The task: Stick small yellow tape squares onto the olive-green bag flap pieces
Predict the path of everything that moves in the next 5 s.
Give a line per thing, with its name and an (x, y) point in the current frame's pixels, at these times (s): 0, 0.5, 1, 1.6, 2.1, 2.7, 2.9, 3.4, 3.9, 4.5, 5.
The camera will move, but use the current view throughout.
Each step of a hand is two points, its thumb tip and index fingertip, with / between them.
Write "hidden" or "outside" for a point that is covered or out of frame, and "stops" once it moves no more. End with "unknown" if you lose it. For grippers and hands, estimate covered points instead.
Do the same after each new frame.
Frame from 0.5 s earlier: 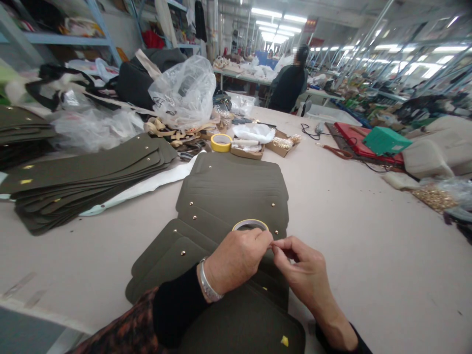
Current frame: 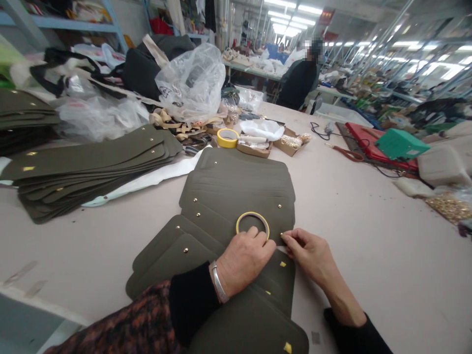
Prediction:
olive-green bag flap: (235, 211) (235, 211) (232, 213) (228, 221) (228, 221) (228, 221) (228, 221) (228, 221) hidden hidden hidden
olive-green bag flap: hidden hidden hidden hidden hidden (237, 206) (237, 206) (237, 206) (231, 213) stops
left hand: (267, 250)/(265, 253) (267, 248)/(264, 252) (267, 240)/(266, 244) (274, 249)/(285, 228) (276, 248)/(274, 249) (268, 251)/(267, 255) (268, 251)/(267, 255) (266, 250)/(265, 253) (266, 245)/(265, 248) (274, 251)/(284, 235) (265, 241)/(271, 227)
right hand: (284, 235)/(283, 242) (284, 233)/(283, 228) (284, 234)/(280, 237) (287, 249)/(280, 241) (286, 252)/(278, 254) (285, 226)/(283, 229) (284, 225)/(281, 227) (286, 232)/(278, 231) (284, 244)/(281, 250) (283, 252)/(275, 253) (290, 246)/(284, 235)

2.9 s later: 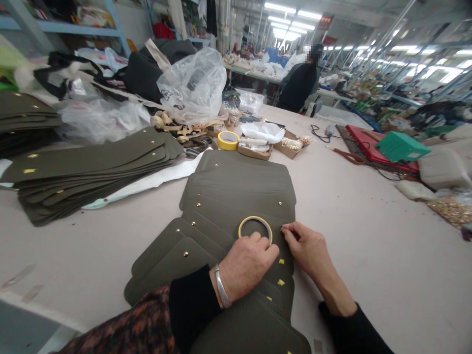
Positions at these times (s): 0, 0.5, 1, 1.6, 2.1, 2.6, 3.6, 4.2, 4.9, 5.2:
olive-green bag flap: (237, 208) (237, 208) (231, 215) (229, 217) (229, 217) (229, 217) (229, 217) (229, 217) hidden hidden
left hand: (269, 255)/(268, 259) (267, 254)/(266, 257) (267, 249)/(266, 252) (275, 256)/(285, 238) (266, 244)/(272, 230) (269, 250)/(272, 249) (266, 245)/(263, 246) (265, 243)/(264, 245) (269, 242)/(279, 233) (271, 246)/(281, 224)
right hand: (285, 228)/(282, 231) (287, 236)/(279, 234) (285, 247)/(282, 254) (284, 256)/(276, 257) (291, 250)/(285, 239) (281, 253)/(275, 254) (284, 242)/(284, 250) (290, 244)/(285, 241) (282, 246)/(277, 251) (282, 250)/(273, 245)

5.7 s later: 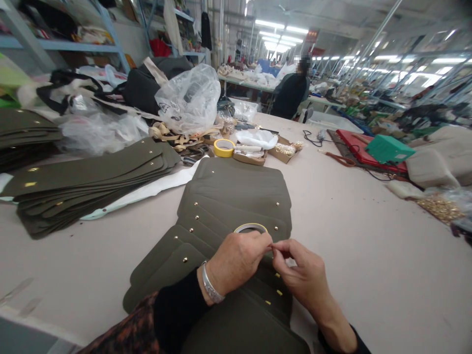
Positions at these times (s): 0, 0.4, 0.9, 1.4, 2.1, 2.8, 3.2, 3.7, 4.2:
thin yellow tape roll: (251, 234) (250, 230) (247, 229) (249, 229) (253, 231) (265, 224) (252, 220) stops
left hand: (268, 248)/(266, 253) (266, 247)/(266, 251) (263, 250)/(262, 254) (261, 246)/(262, 250) (269, 247)/(277, 226) (277, 239)/(277, 243) (267, 236)/(265, 240) (265, 236)/(264, 238) (267, 234)/(264, 236)
right hand: (278, 252)/(273, 254) (280, 230)/(280, 233) (278, 227)/(277, 226) (277, 228)/(274, 230) (279, 247)/(269, 246) (288, 231)/(288, 236) (284, 232)/(282, 234) (289, 230)/(288, 228) (283, 237)/(281, 243)

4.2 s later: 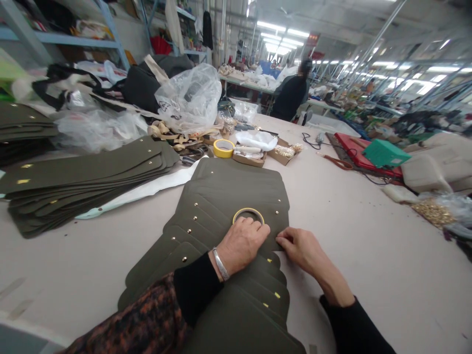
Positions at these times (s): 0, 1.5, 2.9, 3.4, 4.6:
left hand: (266, 236)/(263, 238) (263, 241)/(263, 245) (267, 238)/(272, 235) (266, 238)/(269, 238) (258, 236)/(257, 240)
right hand: (281, 239)/(279, 244) (283, 226)/(281, 230) (281, 239)/(275, 239) (277, 241)/(271, 243) (275, 228)/(276, 231)

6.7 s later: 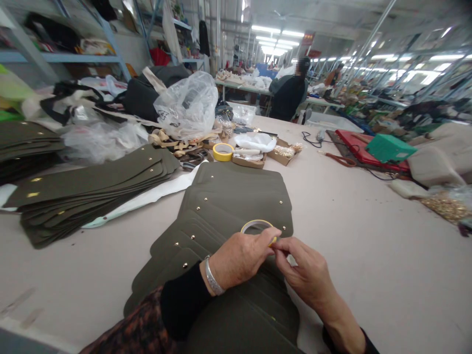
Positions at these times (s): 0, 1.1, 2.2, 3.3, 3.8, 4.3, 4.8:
thin yellow tape roll: (258, 232) (249, 229) (255, 227) (270, 220) (259, 220) stops
left hand: (271, 251)/(281, 235) (263, 248)/(263, 251) (270, 242)/(277, 235) (281, 234)/(281, 239) (273, 239)/(273, 242) (271, 241)/(271, 244) (272, 233)/(273, 234)
right hand: (282, 251)/(273, 253) (279, 245)/(278, 251) (279, 256)/(280, 269) (290, 225)/(290, 231) (286, 228)/(283, 231) (289, 235)/(283, 236) (286, 251)/(288, 262)

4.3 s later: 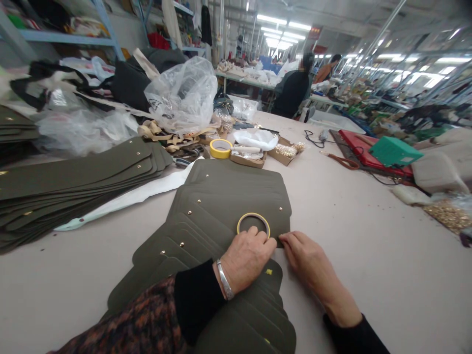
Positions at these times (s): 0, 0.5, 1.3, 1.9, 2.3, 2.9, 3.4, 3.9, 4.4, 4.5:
left hand: (268, 250)/(267, 252) (269, 243)/(270, 243) (271, 246)/(271, 247) (269, 250)/(269, 253) (268, 253)/(267, 257) (266, 247)/(266, 250) (274, 249)/(284, 236) (273, 249)/(276, 245) (273, 242)/(271, 249) (273, 246)/(272, 252)
right hand: (287, 243)/(280, 243) (284, 261)/(285, 273) (282, 249)/(276, 251) (289, 235)/(287, 240) (284, 236)/(281, 237) (284, 237)/(279, 241) (289, 245)/(282, 240) (282, 251)/(275, 252) (277, 238)/(277, 243) (286, 232)/(287, 238)

